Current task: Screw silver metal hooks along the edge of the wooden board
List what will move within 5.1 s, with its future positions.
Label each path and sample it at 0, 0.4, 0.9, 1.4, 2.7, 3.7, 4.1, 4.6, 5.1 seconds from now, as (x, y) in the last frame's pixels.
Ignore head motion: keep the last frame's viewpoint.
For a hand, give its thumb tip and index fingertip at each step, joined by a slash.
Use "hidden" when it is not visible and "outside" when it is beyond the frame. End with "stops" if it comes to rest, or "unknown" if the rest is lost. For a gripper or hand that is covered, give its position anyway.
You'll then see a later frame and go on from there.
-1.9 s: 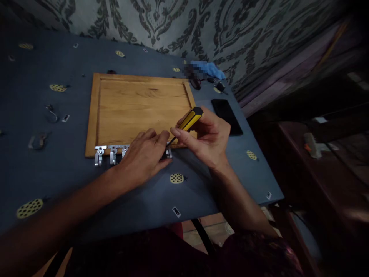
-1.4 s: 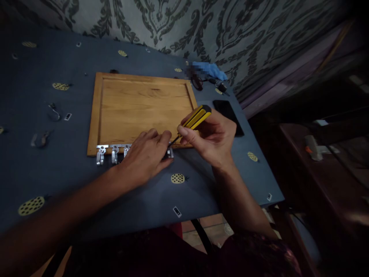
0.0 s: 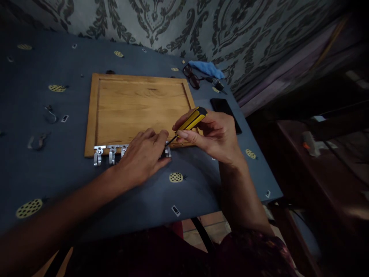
yellow and black screwdriver: (189, 125) (192, 123) (196, 111) (198, 116) (191, 124) (166, 113) stops
left hand: (166, 156)/(166, 141) (166, 156)/(166, 142) (166, 156)/(166, 144) (167, 156)/(167, 143) (167, 157)/(166, 143) (166, 156)/(165, 145) (166, 156)/(165, 145) (166, 156)/(166, 143) (159, 154)/(160, 138)
right hand: (174, 136)/(178, 132) (174, 132)/(183, 130) (179, 116)/(186, 114) (182, 116)/(189, 119) (174, 133)/(179, 132) (178, 107)/(178, 112) (177, 144)/(169, 132) (175, 145)/(166, 135) (175, 145)/(165, 136)

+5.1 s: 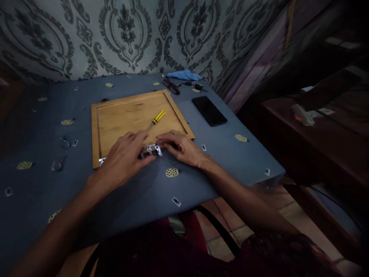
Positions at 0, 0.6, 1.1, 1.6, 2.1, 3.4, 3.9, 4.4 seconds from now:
silver metal hook: (65, 142) (65, 142) (65, 142) (65, 142) (65, 141) (65, 143) (92, 159) (102, 165)
left hand: (151, 155)/(150, 142) (50, 124)/(55, 121) unknown
right hand: (165, 145)/(155, 139) (169, 134)/(163, 132) (167, 126)/(164, 125) (167, 129)/(164, 128) (168, 132)/(165, 130) (160, 133)/(159, 130) (100, 171)/(96, 167) (103, 180)/(106, 181)

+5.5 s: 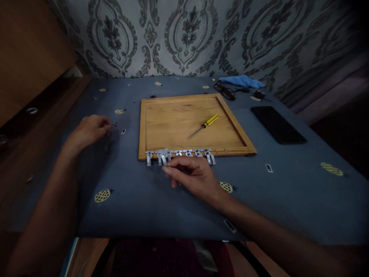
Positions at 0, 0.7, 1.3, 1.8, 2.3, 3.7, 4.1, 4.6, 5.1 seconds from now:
silver metal hook: (164, 157) (164, 157) (161, 158) (135, 165) hidden (129, 144) (134, 148) (167, 167) (225, 156)
left hand: (110, 126)/(109, 133) (118, 143)/(107, 144) (115, 143)/(114, 141) (112, 140)/(109, 139) unknown
right hand: (162, 169)/(166, 175) (162, 168)/(166, 175) (158, 170)/(162, 176) (135, 180)/(139, 184) (126, 140)/(131, 148) (122, 158)/(128, 164) (126, 161)/(133, 165) (177, 188)/(178, 192) (234, 164)/(232, 172)

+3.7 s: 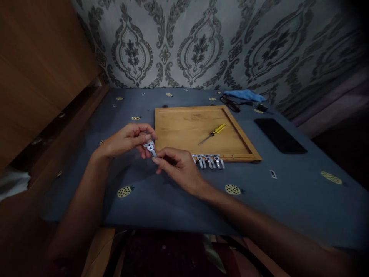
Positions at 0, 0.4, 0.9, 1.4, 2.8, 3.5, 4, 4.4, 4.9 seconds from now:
silver metal hook: (151, 148) (156, 151) (191, 168) (243, 161) (236, 160) (234, 159) stops
left hand: (159, 138)/(156, 140) (162, 145)/(161, 141) (193, 160)/(187, 159) (224, 154)/(220, 150) (234, 171)/(235, 158) (230, 166)/(234, 152) stops
right hand: (151, 158)/(153, 164) (155, 160)/(158, 165) (197, 185)/(197, 189) (244, 168)/(241, 176) (238, 167)/(236, 173) (239, 166)/(238, 174) (247, 167)/(238, 159) (244, 170)/(232, 162) (244, 169)/(232, 162)

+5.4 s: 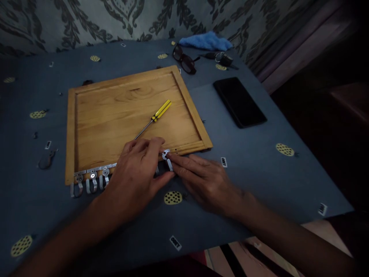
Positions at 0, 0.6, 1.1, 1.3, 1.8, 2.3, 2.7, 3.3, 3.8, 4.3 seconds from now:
left hand: (166, 167)/(167, 148) (166, 167)/(166, 153) (166, 167)/(165, 155) (166, 168)/(164, 156) (168, 168)/(165, 152) (171, 170)/(166, 155) (170, 169)/(169, 149) (167, 160)/(180, 136) (167, 169)/(167, 150) (166, 168)/(163, 151)
right hand: (179, 172)/(167, 164) (179, 172)/(167, 164) (179, 171)/(166, 164) (182, 170)/(170, 165) (191, 158)/(177, 155) (99, 112)/(92, 112) (50, 132)/(53, 134) (45, 140)/(43, 132) (42, 102)/(44, 104) (174, 149)/(180, 147)

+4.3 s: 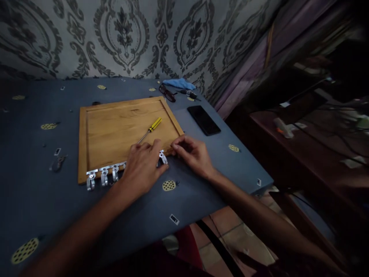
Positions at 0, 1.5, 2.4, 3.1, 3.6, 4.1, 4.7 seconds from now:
right hand: (171, 144)/(173, 145) (168, 151)/(167, 153) (164, 150)/(165, 152) (162, 150)/(163, 152) (163, 148)/(163, 152) (168, 155)/(161, 157) (169, 154)/(159, 156)

